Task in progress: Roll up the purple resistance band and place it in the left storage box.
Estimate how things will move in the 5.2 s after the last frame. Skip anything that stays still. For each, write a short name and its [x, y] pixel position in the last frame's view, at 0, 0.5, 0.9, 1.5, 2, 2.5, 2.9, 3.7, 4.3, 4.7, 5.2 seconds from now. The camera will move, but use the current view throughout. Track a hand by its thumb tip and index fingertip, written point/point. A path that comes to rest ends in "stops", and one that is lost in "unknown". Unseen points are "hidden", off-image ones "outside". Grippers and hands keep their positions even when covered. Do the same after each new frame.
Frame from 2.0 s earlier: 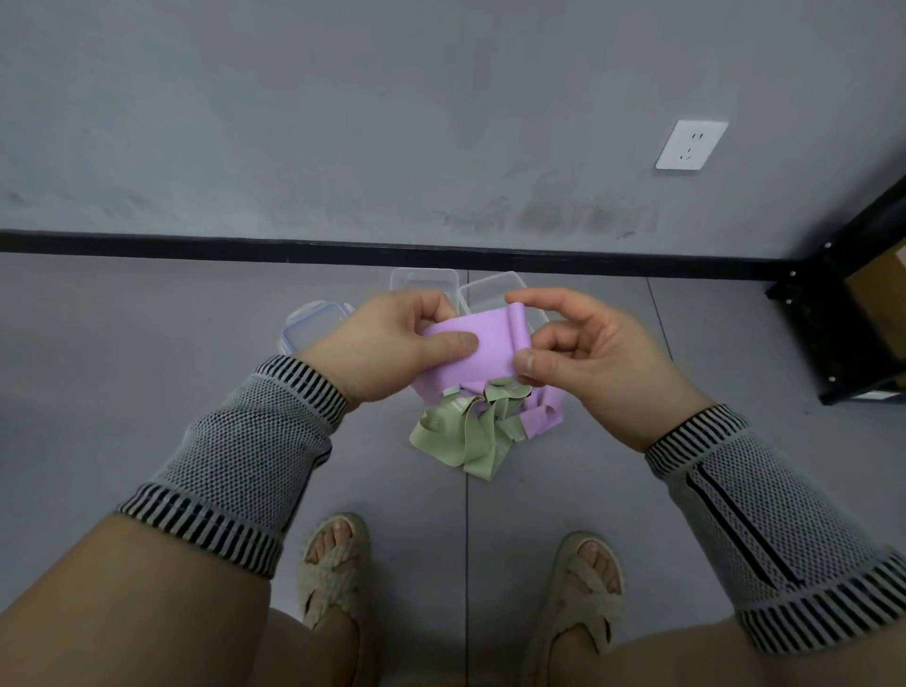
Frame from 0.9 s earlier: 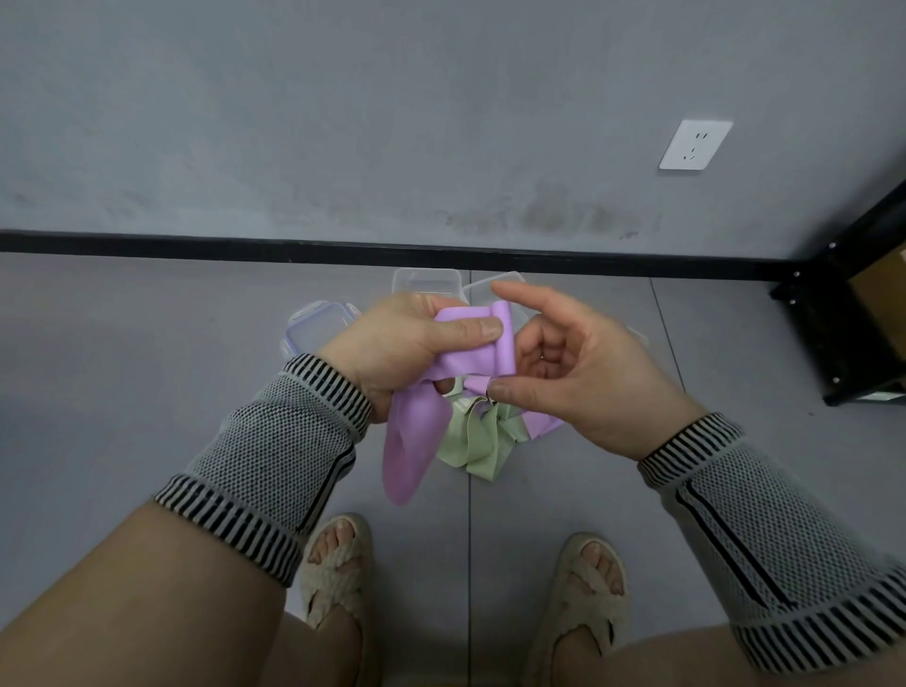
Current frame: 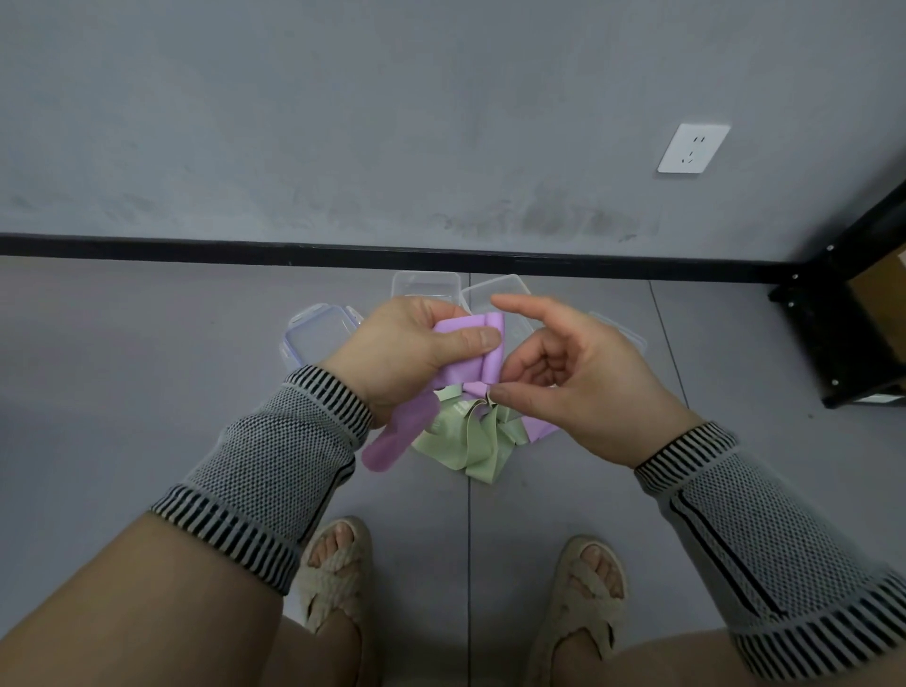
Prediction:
purple resistance band: [467, 360] [474, 363] [474, 356] [480, 357] [479, 354] [474, 362] [477, 362] [505, 320] [489, 346] [495, 369] [493, 364]
left hand: [496, 333]/[484, 352] [512, 338]/[483, 332] [504, 320]/[481, 320] [500, 328]/[500, 314] [491, 317]/[489, 308] [497, 312]/[491, 310] [493, 320]/[490, 314] [442, 307]/[438, 312] [413, 327]/[411, 340] [479, 282]/[497, 349] [503, 309]/[494, 345]
right hand: [484, 395]/[484, 296] [487, 394]/[480, 321] [480, 382]/[488, 287] [483, 373]/[499, 311] [499, 349]/[495, 302] [492, 351]/[497, 313] [505, 337]/[502, 310] [583, 317]/[578, 312] [541, 328]/[550, 313] [504, 358]/[504, 335] [508, 347]/[515, 324]

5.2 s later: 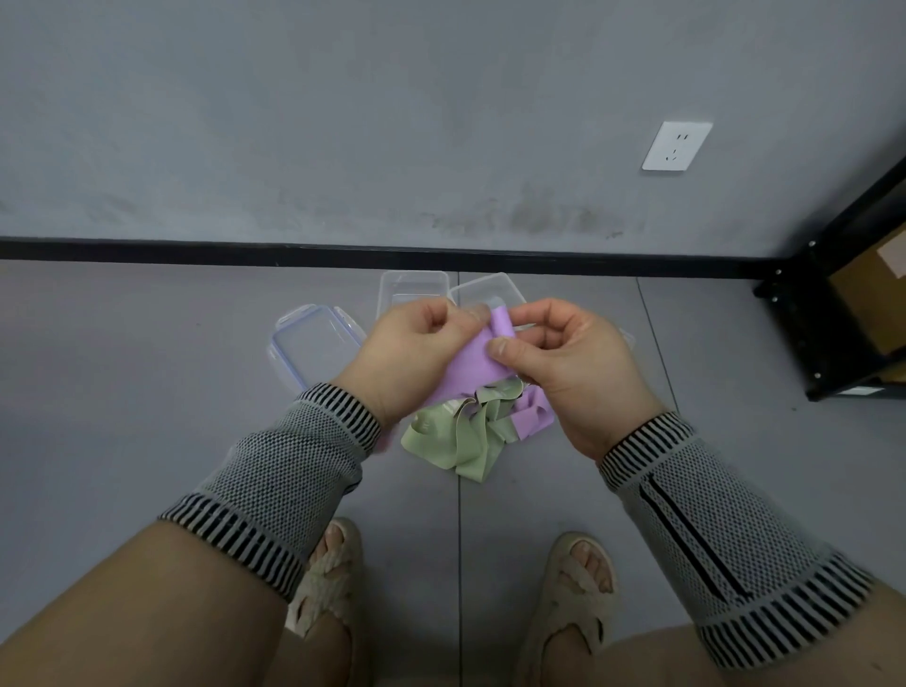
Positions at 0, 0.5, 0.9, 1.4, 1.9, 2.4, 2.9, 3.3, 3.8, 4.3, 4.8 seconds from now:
purple resistance band: [474, 363] [462, 353] [447, 367] [448, 379] [456, 376] [458, 382] [461, 382] [457, 372] [459, 377] [458, 372] [465, 366]
left hand: [484, 308]/[475, 344] [482, 326]/[470, 339] [464, 330]/[465, 346] [473, 346]/[470, 359] [462, 340]/[463, 358] [485, 351]/[464, 362] [471, 347]/[469, 356] [456, 334]/[450, 356] [467, 331]/[460, 358] [484, 332]/[468, 356] [487, 328]/[474, 317]
right hand: [489, 346]/[496, 322] [450, 340]/[478, 322] [454, 399]/[464, 292] [457, 412]/[457, 340] [472, 415]/[471, 343] [470, 405]/[457, 333] [495, 382]/[472, 322] [497, 380]/[472, 320] [481, 390]/[472, 329] [479, 376]/[470, 306] [480, 367]/[479, 314]

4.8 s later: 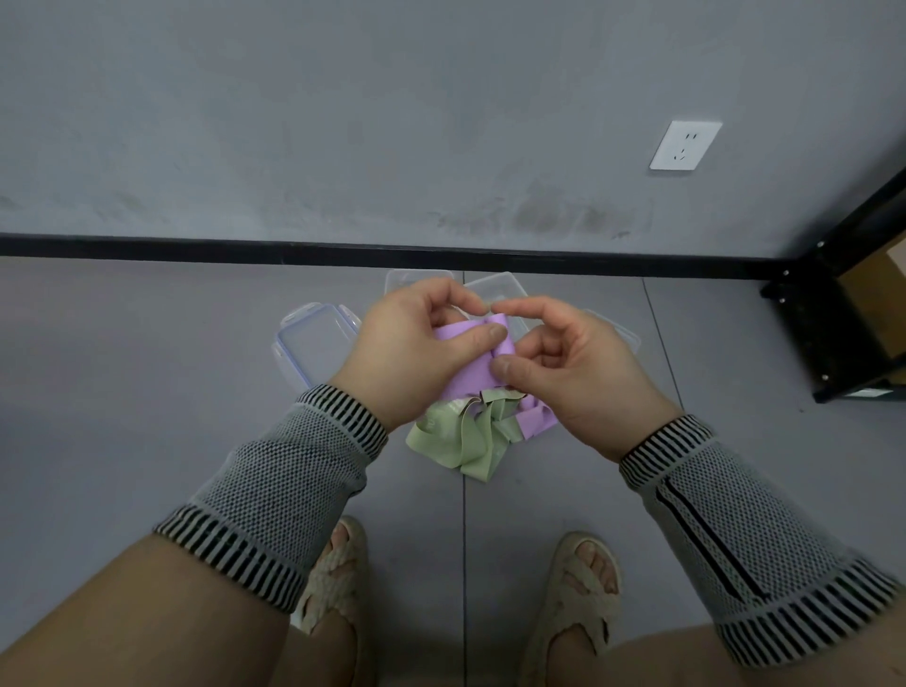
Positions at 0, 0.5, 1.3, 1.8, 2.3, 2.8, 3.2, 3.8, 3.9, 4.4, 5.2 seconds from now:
purple resistance band: [476, 365] [476, 364] [469, 345] [472, 351] [481, 363] [482, 366] [477, 372] [488, 351] [489, 350] [491, 348] [490, 334]
left hand: [498, 328]/[485, 316] [492, 327]/[485, 323] [478, 304]/[483, 310] [482, 312]/[485, 312] [480, 333]/[490, 316] [483, 331]/[502, 319] [491, 333]/[496, 328] [482, 334]/[503, 306] [482, 336]/[503, 308] [488, 329]/[492, 313] [480, 323]/[483, 319]
right hand: [491, 367]/[490, 313] [490, 352]/[479, 326] [499, 346]/[488, 314] [500, 335]/[491, 309] [510, 352]/[493, 333] [497, 349]/[501, 346] [484, 361]/[500, 349] [509, 344]/[506, 337] [504, 347]/[507, 340] [491, 358]/[504, 343] [492, 343]/[495, 333]

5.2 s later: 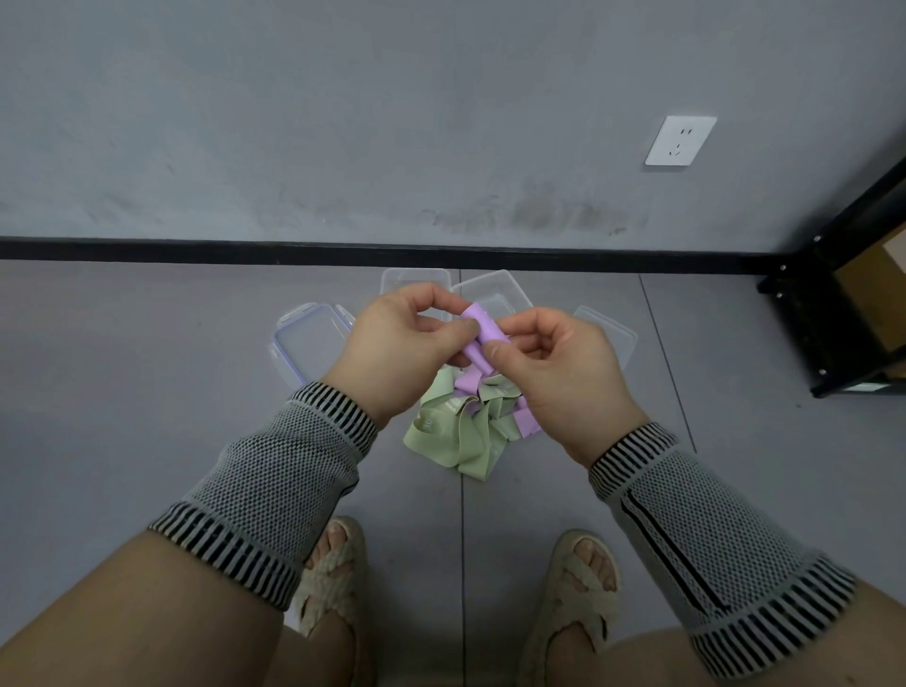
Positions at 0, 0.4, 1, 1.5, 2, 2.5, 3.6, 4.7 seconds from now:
purple resistance band: [483, 334] [479, 337] [483, 336] [480, 331] [488, 328] [487, 331] [419, 323] [387, 304]
left hand: [472, 323]/[475, 319] [470, 320]/[469, 311] [475, 323]/[479, 303] [462, 317]/[460, 318] [473, 343]/[486, 310] [471, 336]/[480, 316] [380, 332]/[372, 321] [376, 329]/[369, 303]
right hand: [485, 343]/[488, 333] [502, 321]/[488, 325] [501, 333]/[488, 329] [480, 354]/[488, 306] [500, 336]/[504, 314] [506, 346]/[503, 323] [425, 325]/[427, 320] [392, 303]/[396, 299]

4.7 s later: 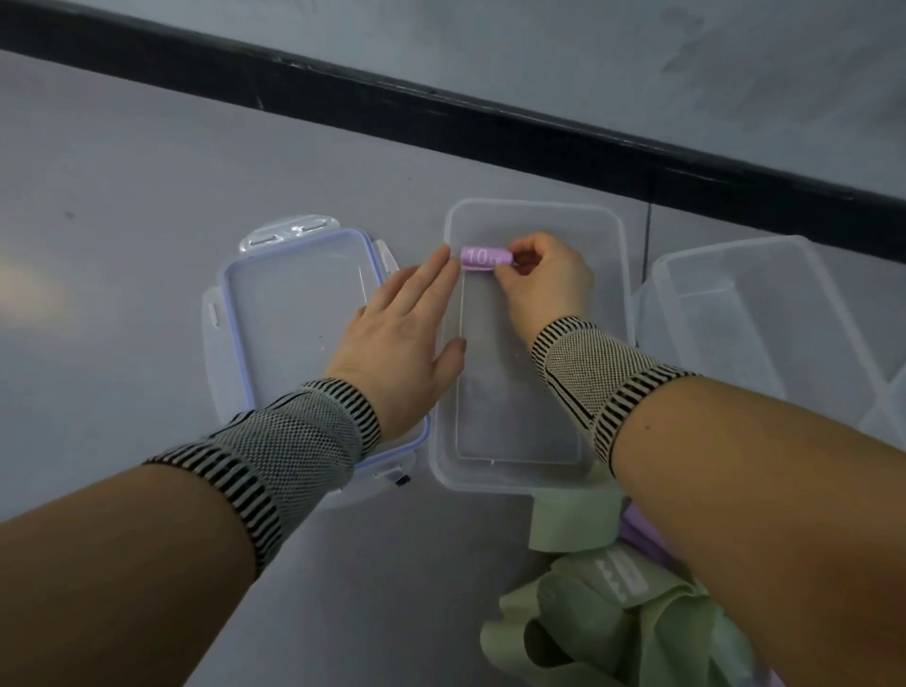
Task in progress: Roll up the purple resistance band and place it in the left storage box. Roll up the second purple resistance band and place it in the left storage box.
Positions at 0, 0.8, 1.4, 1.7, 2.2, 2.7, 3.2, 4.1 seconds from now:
purple resistance band: [644, 530] [644, 530] [644, 530] [644, 530] [644, 530] [674, 628] [675, 566] [577, 611]
left hand: [464, 340]/[452, 256] [473, 340]/[459, 255] [504, 352]/[479, 265] [546, 519]/[514, 417] outside/[581, 598] [605, 638]/[615, 583] [593, 641]/[597, 598] [493, 580]/[522, 610]
right hand: [498, 257]/[505, 249] [500, 261]/[513, 247] [549, 279]/[556, 246] [659, 399]/[670, 366] [792, 663]/[777, 634] outside [700, 628]/[703, 570] [692, 648]/[692, 661]

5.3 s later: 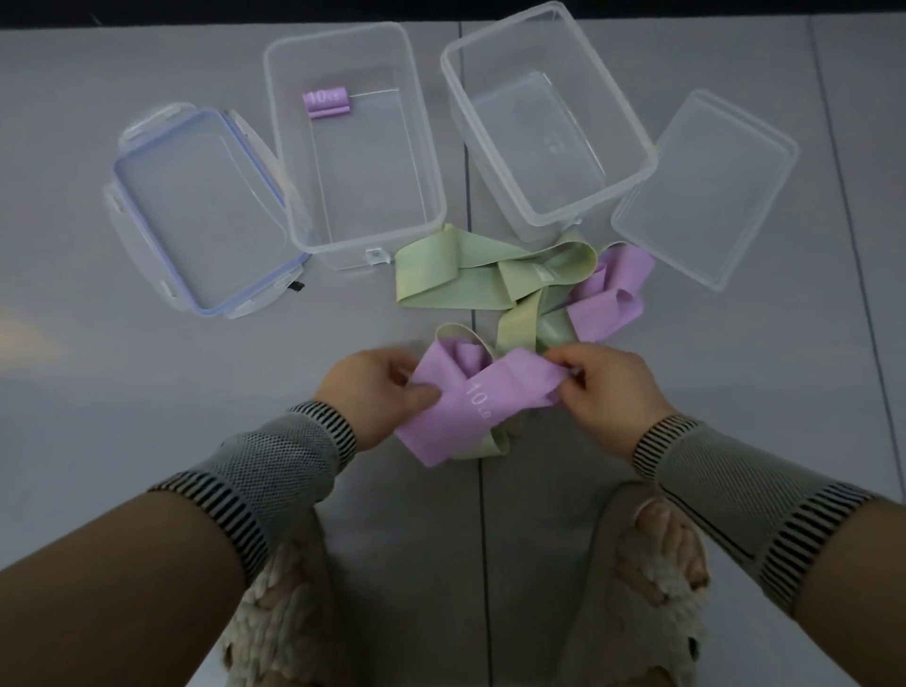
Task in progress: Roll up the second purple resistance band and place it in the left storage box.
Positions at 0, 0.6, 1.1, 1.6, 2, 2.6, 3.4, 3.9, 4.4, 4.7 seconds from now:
purple resistance band: [474, 397] [453, 316] [456, 293] [432, 231] [379, 275] [401, 329] [427, 323] [413, 320] [408, 316] [415, 310]
left hand: [437, 388]/[422, 379] [353, 318]/[334, 301] [438, 282]/[447, 226] [387, 165]/[398, 150] [237, 244]/[232, 242] [317, 320]/[306, 296] [408, 325]/[411, 317] [397, 328]/[401, 291] [387, 316]/[390, 274] [423, 331]/[414, 265]
right hand: [559, 374]/[539, 363] [544, 293]/[534, 275] [480, 266]/[465, 274] [432, 302]/[417, 253] [455, 273]/[456, 268] [498, 327]/[499, 336] [511, 338]/[511, 325] [500, 326]/[500, 305] [498, 323]/[495, 322] [490, 303]/[493, 279]

